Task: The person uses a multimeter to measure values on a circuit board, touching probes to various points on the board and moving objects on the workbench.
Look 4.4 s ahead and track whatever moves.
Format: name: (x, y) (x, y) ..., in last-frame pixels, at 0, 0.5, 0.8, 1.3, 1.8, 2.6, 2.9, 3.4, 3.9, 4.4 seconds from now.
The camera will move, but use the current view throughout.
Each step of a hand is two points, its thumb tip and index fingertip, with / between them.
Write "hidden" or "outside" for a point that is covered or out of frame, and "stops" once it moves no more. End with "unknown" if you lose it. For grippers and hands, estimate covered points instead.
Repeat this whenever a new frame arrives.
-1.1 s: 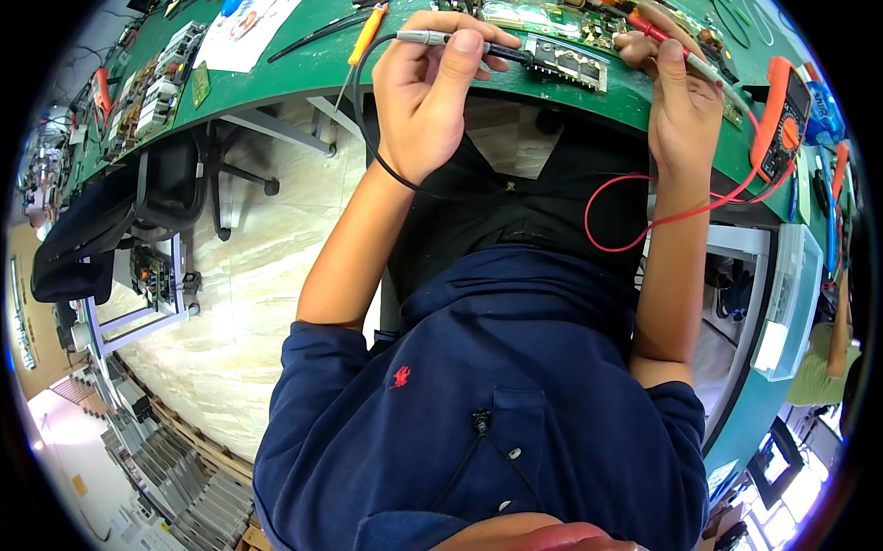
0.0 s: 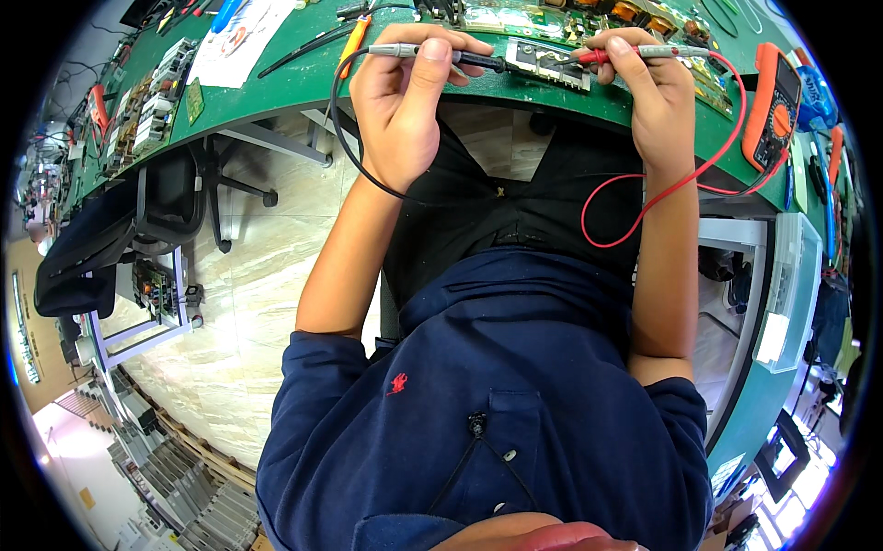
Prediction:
black multimeter probe with grey plug: (439, 55) (439, 56) (439, 56) (440, 56) (437, 58) (437, 58) (438, 58) (440, 58) (436, 58) (461, 67)
right hand: (616, 41)/(590, 41) (614, 41)/(585, 48) (611, 42)/(585, 50) (610, 45)/(586, 50) (606, 42)/(580, 48) (621, 35)/(590, 48) (620, 36)/(590, 47) (619, 38)/(590, 49) (612, 36)/(587, 53) (646, 32)/(604, 38)

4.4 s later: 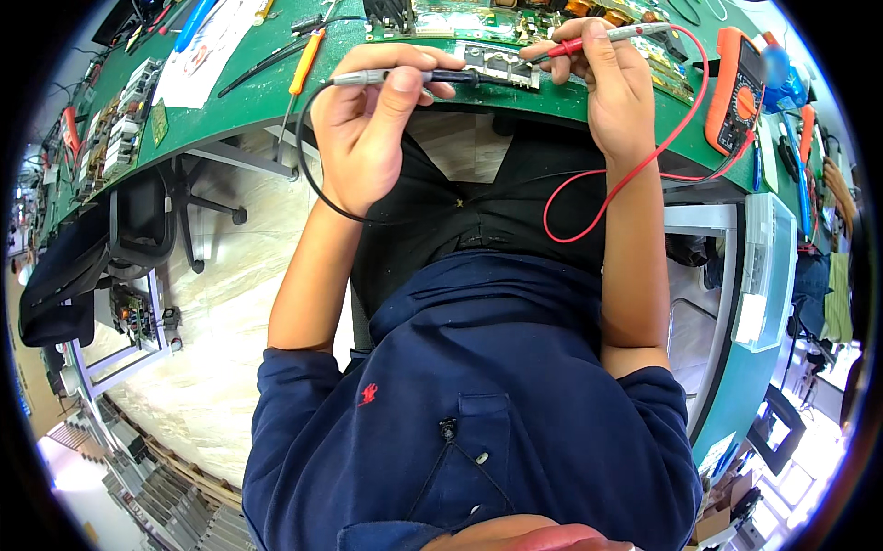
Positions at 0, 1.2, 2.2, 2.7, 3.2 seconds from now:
left hand: (411, 69)/(426, 58) (430, 80)/(442, 68) (428, 77)/(439, 68) (427, 77)/(438, 68) (420, 78)/(435, 68)
right hand: (597, 25)/(555, 34) (579, 27)/(543, 49) (601, 24)/(562, 44) (589, 23)/(553, 47) (582, 24)/(554, 48)

